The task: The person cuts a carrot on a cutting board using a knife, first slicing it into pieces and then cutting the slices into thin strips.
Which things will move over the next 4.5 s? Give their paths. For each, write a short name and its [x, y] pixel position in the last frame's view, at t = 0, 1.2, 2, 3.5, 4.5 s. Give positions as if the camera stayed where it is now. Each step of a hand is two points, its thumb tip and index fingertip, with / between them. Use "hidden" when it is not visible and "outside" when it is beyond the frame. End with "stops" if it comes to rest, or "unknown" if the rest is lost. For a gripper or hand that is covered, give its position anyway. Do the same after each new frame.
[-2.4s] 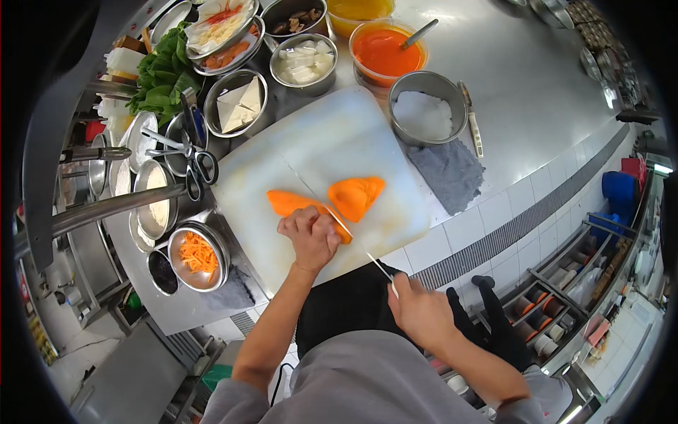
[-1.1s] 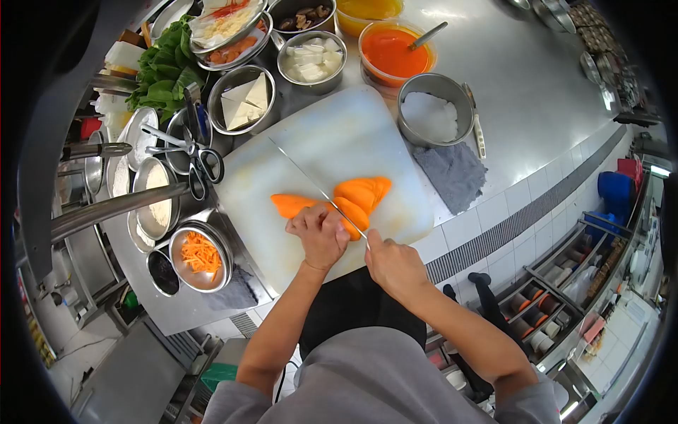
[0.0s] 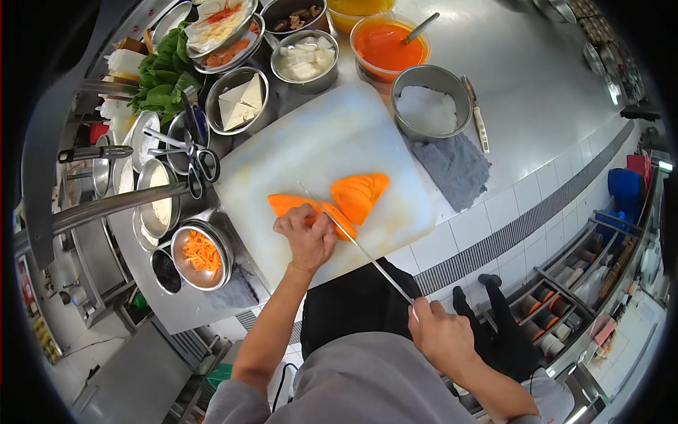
long kitchen knife: [371, 259] [334, 210] [350, 237] [345, 234] [332, 213]
right hand: [412, 313]/[423, 313] [374, 256]/[382, 255] [388, 286]/[402, 284] [388, 283]/[396, 283] [369, 263]/[378, 258]

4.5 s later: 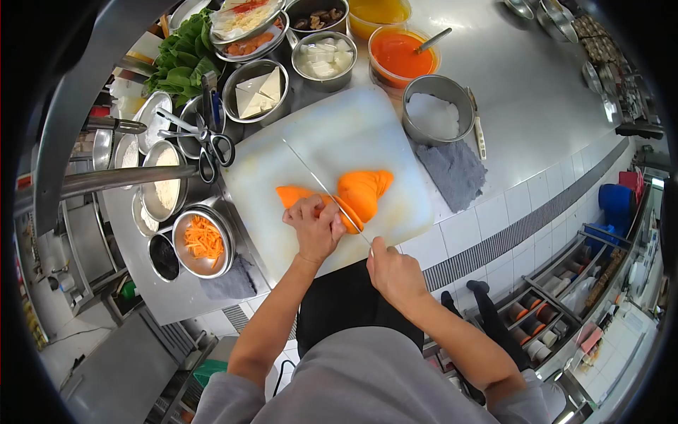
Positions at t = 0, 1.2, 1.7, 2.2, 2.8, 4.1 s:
long kitchen knife: [339, 206] [345, 207] [351, 207] [367, 237] [379, 253] [334, 197]
right hand: [372, 255]/[381, 251] [375, 256]/[386, 252] [381, 253]/[392, 251] [396, 280]/[405, 280] [416, 302]/[425, 299] [365, 245]/[373, 243]

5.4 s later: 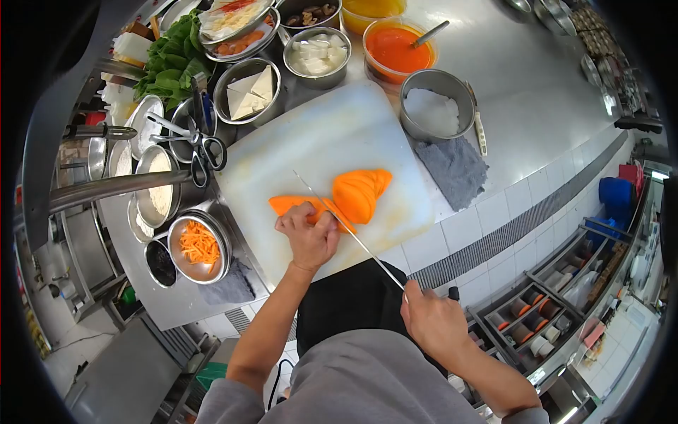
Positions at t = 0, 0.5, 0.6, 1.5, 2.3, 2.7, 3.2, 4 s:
long kitchen knife: [363, 247] [331, 205] [331, 204] [347, 226] [342, 224] [329, 209] [323, 202] [339, 206]
right hand: [407, 299]/[417, 297] [369, 257]/[379, 253] [371, 252]/[378, 252] [384, 275]/[396, 272] [382, 277]/[393, 278] [373, 259]/[379, 257] [360, 244]/[363, 241] [376, 255]/[388, 249]

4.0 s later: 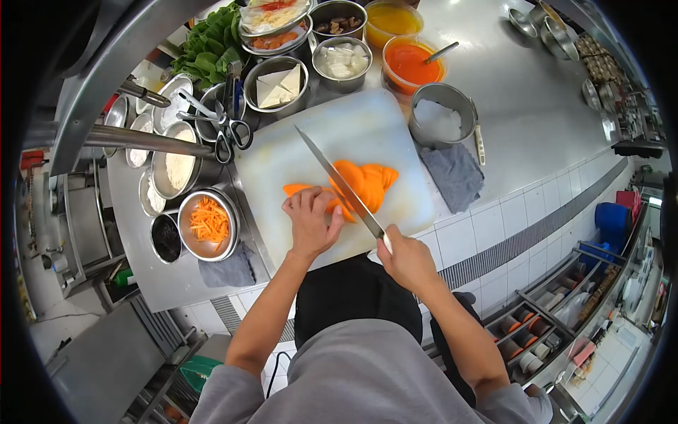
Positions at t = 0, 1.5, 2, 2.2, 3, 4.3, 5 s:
long kitchen knife: [350, 195] [363, 224] [375, 242] [382, 249] [360, 221] [330, 187] [334, 188]
large peeled carrot: [315, 197] [313, 200] [313, 200] [314, 200] [313, 199] [309, 197] [263, 174]
left hand: [337, 207]/[334, 194] [337, 220]/[332, 206] [332, 212]/[332, 205] [332, 211]/[334, 206] [332, 209]/[335, 201] [333, 214]/[336, 200] [276, 176]/[253, 152]
right hand: [379, 242]/[391, 238] [394, 269]/[405, 267] [411, 291]/[420, 290] [422, 300]/[432, 300] [398, 268]/[407, 265] [362, 228]/[370, 224] [367, 233]/[377, 228]

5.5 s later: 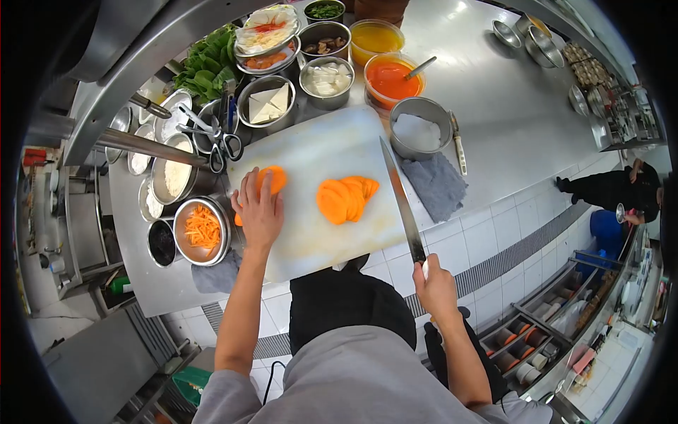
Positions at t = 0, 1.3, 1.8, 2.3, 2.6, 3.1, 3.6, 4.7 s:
long kitchen knife: [404, 210] [403, 210] [400, 208] [396, 212] [396, 212] [396, 210] [390, 209] [389, 208]
pile of carrot slices: [345, 198] [351, 201] [353, 206] [349, 206] [349, 208] [349, 209] [345, 208] [339, 213]
left hand: [276, 193]/[267, 169] [375, 209]/[373, 188] [363, 230]/[368, 193] [374, 216]/[371, 185] [384, 210]/[384, 186] [358, 228]/[362, 197] [362, 221]/[365, 193] [279, 193]/[275, 167]

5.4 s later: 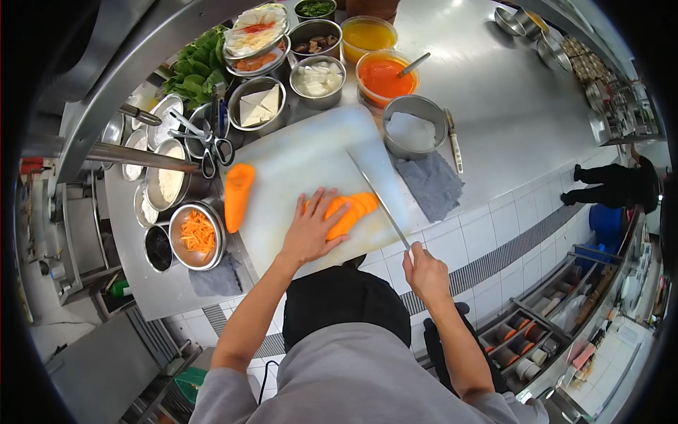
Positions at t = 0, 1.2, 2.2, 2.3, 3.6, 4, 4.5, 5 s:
long kitchen knife: [386, 212] [378, 205] [381, 213] [381, 215] [377, 200] [376, 199] [378, 201] [358, 187]
left hand: [348, 234]/[347, 199] [370, 217]/[367, 189] [353, 224]/[358, 200] [354, 227]/[360, 203] [365, 225]/[366, 200] [372, 229]/[367, 201] [365, 227]/[368, 199] [345, 235]/[357, 214]

